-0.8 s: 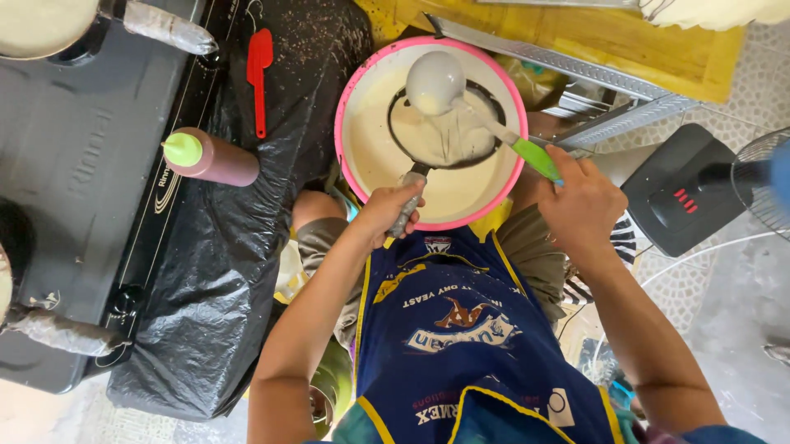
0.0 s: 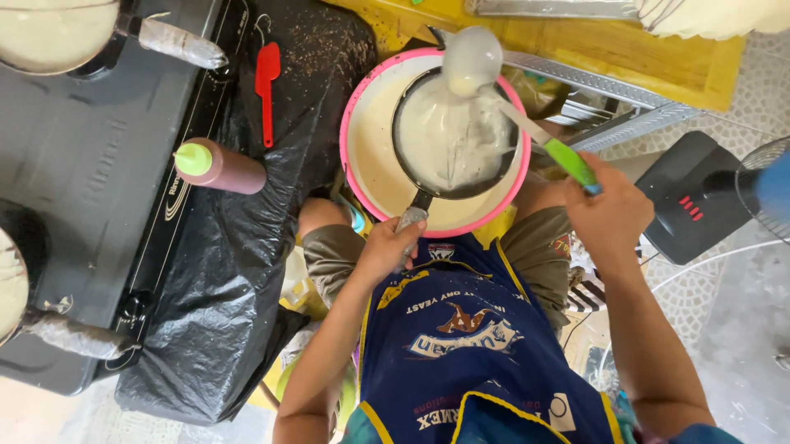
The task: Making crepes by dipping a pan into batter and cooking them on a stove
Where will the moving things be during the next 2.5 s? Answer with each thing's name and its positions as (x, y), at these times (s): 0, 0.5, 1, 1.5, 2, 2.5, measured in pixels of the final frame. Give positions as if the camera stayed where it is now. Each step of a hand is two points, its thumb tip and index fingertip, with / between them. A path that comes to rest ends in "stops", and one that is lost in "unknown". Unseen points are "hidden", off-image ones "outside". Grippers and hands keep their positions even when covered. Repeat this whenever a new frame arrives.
green-handled metal ladle: (516, 115) (494, 196) (480, 214) (469, 224) (453, 239) (427, 263)
crepe pan with wrapped handle: (453, 136) (438, 154) (429, 145) (385, 140) (78, 171) outside
crepe pan with wrapped handle: (9, 286) (9, 286) (9, 286) (9, 286) outside (254, 82)
left hand: (424, 222)/(415, 236) (376, 215)/(355, 214) (381, 220)/(368, 229) (344, 217)/(340, 225) (171, 273)/(198, 283) (49, 321)/(85, 304)
right hand: (574, 181)/(585, 152) (546, 221)/(533, 199) (510, 234)/(499, 214) (212, 312)/(171, 271) outside (386, 167)/(348, 172)

